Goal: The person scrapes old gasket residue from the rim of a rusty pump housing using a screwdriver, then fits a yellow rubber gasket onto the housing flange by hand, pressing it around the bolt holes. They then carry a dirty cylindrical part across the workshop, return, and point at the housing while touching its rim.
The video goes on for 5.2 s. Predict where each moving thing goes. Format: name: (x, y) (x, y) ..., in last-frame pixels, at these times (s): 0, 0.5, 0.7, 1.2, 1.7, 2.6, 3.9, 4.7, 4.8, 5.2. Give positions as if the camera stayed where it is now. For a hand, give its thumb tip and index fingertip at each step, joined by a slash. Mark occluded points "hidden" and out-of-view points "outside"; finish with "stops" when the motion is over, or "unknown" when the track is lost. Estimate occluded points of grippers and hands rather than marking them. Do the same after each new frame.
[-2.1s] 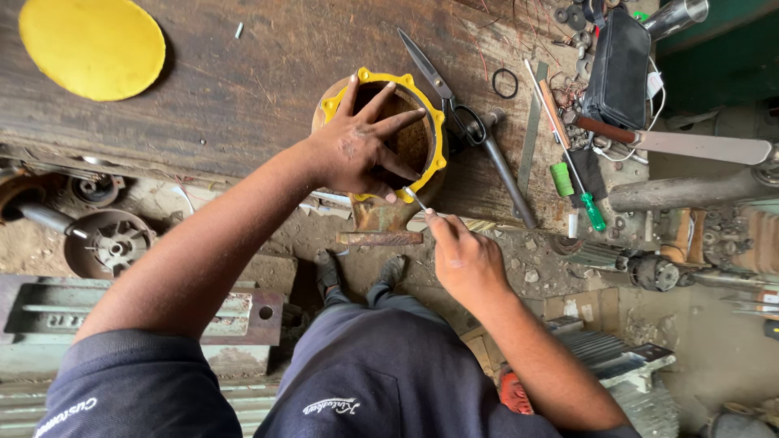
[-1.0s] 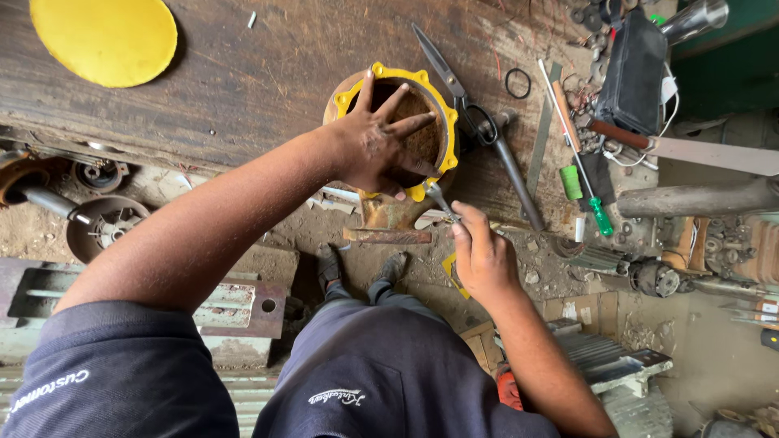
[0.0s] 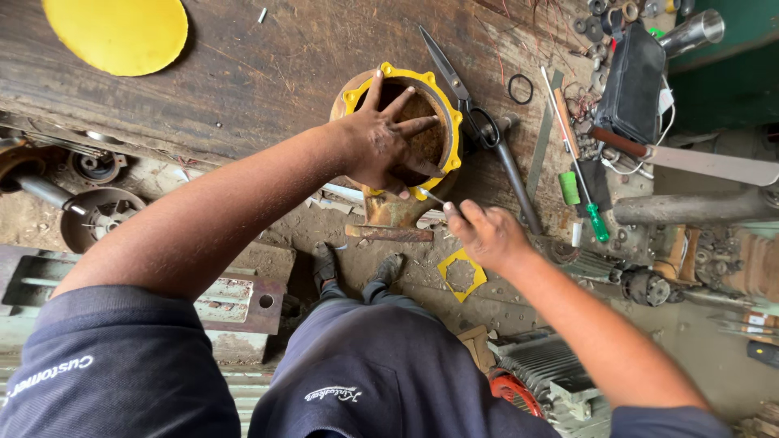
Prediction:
right hand: (457, 217)/(448, 206) (455, 212)/(443, 199) (436, 226)/(440, 208) (439, 216)/(442, 192) (454, 228)/(453, 205) (444, 233)/(443, 214) (442, 231)/(439, 212) (451, 227)/(450, 208) stops

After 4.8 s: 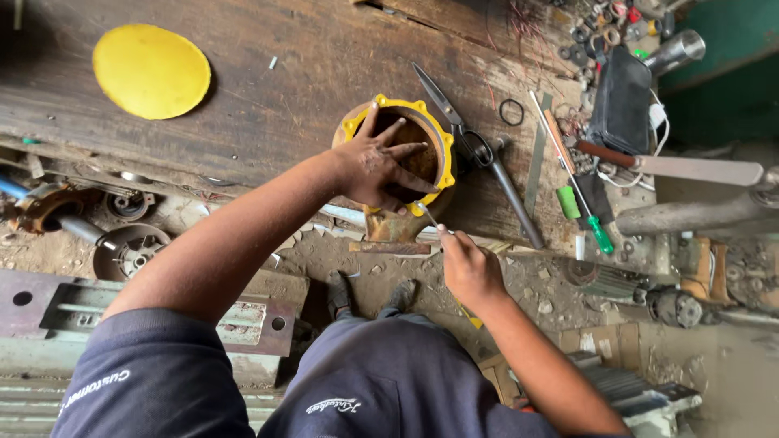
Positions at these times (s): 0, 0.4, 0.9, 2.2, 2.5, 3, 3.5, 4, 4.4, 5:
yellow ring gasket: (399, 156) (399, 156) (399, 156) (399, 156) (399, 156) (399, 156) (399, 156) (399, 156) (383, 155) (401, 170)
steel open-ended wrench: (435, 223) (438, 220) (442, 222) (453, 217) (435, 221) (439, 228) (443, 220) (494, 193) (486, 194) (506, 195)
left hand: (409, 222)/(450, 195) (410, 223)/(450, 196) (410, 220)/(452, 194) (405, 220)/(444, 193) (403, 219)/(444, 193) (405, 219)/(445, 194) (406, 221)/(447, 194) (360, 176)/(318, 132) (347, 176)/(315, 173) (356, 200)/(338, 189)
right hand: (450, 249)/(444, 230) (453, 245)/(448, 228) (452, 242)/(449, 229) (451, 234)/(452, 217) (444, 243)/(441, 226) (444, 242)/(444, 224) (445, 240)/(442, 215) (480, 194)/(485, 181) (453, 200)/(458, 188) (452, 192)/(444, 171)

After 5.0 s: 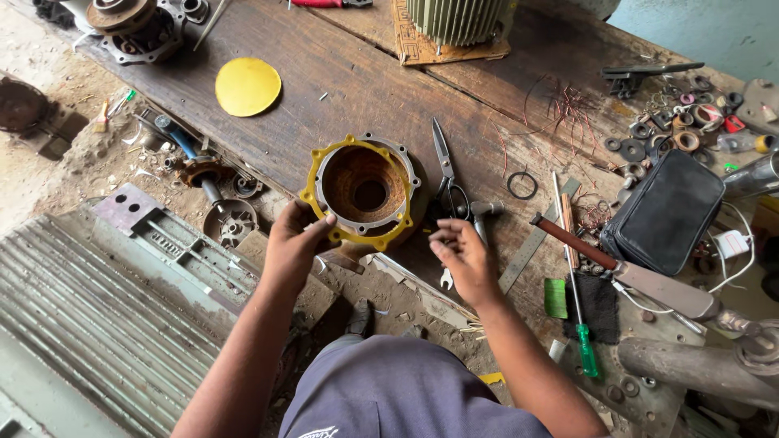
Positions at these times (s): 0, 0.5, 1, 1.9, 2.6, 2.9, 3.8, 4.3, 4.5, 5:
yellow ring gasket: (358, 195) (397, 207) (417, 207) (407, 215) (398, 211) (375, 231) (224, 164) (297, 148) (301, 149) (314, 147)
left hand: (332, 214)/(326, 202) (363, 264)/(359, 243) (418, 274)/(417, 271) (420, 275)/(425, 271) (419, 286)/(419, 278) (394, 281)/(396, 275) (277, 222)/(278, 216) (311, 183)/(320, 183) (311, 188)/(321, 188) (311, 187)/(316, 192)
right hand: (435, 244)/(439, 223) (430, 264)/(426, 253) (441, 278)/(438, 263) (443, 272)/(462, 257) (436, 279)/(440, 274) (433, 296)/(436, 297) (449, 276)/(461, 262) unknown

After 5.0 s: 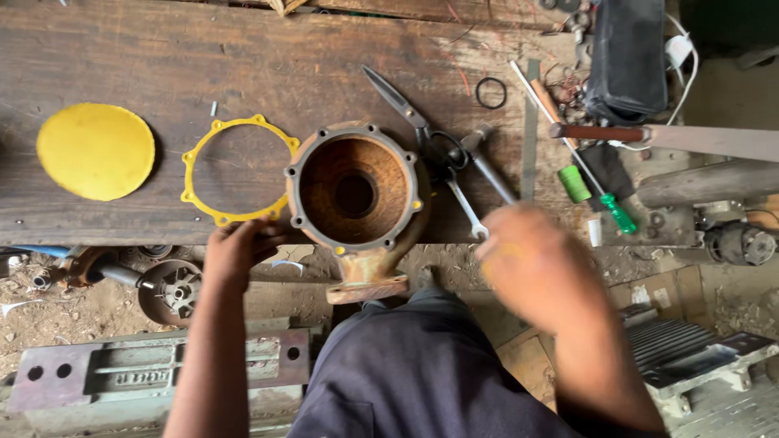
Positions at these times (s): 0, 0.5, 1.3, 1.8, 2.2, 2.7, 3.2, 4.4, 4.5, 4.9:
long green-handled screwdriver: (575, 155) (561, 153) (588, 268) (566, 228) (573, 296) (558, 282) (558, 282) (553, 284) (556, 275) (555, 265)
left hand: (263, 213)/(270, 214) (236, 243)/(244, 242) (369, 269)/(378, 252) (348, 235)/(355, 236) (382, 224)/(388, 228) (314, 233)/(311, 221) (342, 251)/(341, 234) (355, 250)/(354, 230) stops
right hand: (498, 262)/(503, 242) (586, 201)/(599, 183) (583, 281)/(574, 259) (676, 254)/(665, 219) (415, 240)/(407, 232) (420, 237)/(414, 235) (412, 244)/(406, 235) (406, 248)/(399, 240) (406, 244)/(399, 239) (407, 241)/(398, 235)

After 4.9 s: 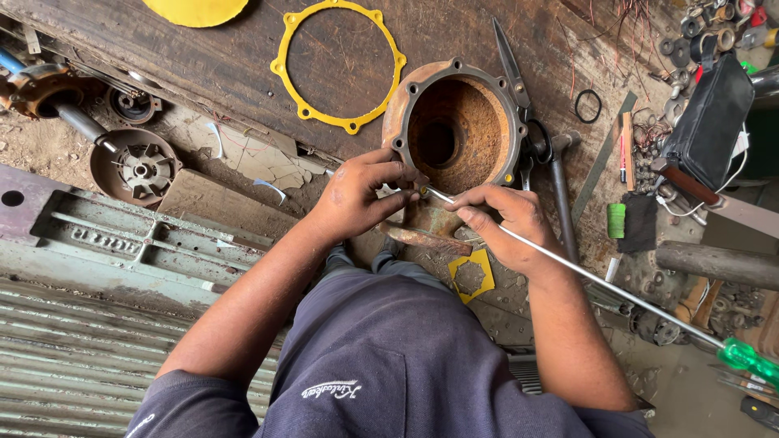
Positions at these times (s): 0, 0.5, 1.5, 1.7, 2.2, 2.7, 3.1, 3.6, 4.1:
long green-handled screwdriver: (606, 286) (604, 283) (635, 278) (636, 279) (624, 283) (632, 309) (638, 331) stops
left hand: (409, 200)/(419, 179) (414, 202)/(415, 185) (361, 219)/(349, 210) (444, 209)/(439, 188) (485, 194)/(484, 168) (482, 193)/(493, 172) stops
right hand: (465, 212)/(458, 203) (461, 213)/(454, 209) (532, 209)/(525, 201) (531, 206)/(525, 196) (518, 211)/(511, 202) (516, 212)/(515, 202) (514, 213)/(517, 203) (515, 210)/(516, 202) (517, 205)/(517, 200)

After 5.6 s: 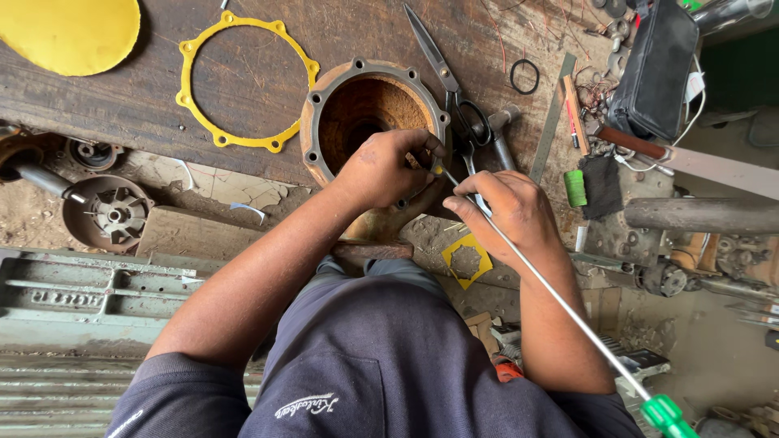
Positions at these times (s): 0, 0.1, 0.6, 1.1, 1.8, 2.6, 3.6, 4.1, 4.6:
yellow ring gasket: (247, 82) (247, 82) (247, 82) (247, 82) (247, 82) (248, 78) (422, 177) (449, 178) (473, 202)
long green-handled screwdriver: (575, 318) (550, 313) (514, 300) (578, 270) (666, 258) (716, 338) outside stops
left hand: (428, 179)/(437, 154) (429, 178)/(439, 153) (436, 178)/(449, 154) (441, 173)/(450, 162) (292, 242)/(290, 226) (275, 134)/(260, 112) (411, 239)/(402, 225) (441, 247)/(438, 234) (502, 203)/(485, 188)
right hand: (448, 204)/(465, 195) (443, 206)/(465, 195) (442, 207)/(467, 194) (468, 201)/(474, 187) (509, 211)/(502, 204) (495, 203)/(495, 191) (533, 52)/(523, 20) (493, 151)/(480, 146) (504, 193)/(501, 184)

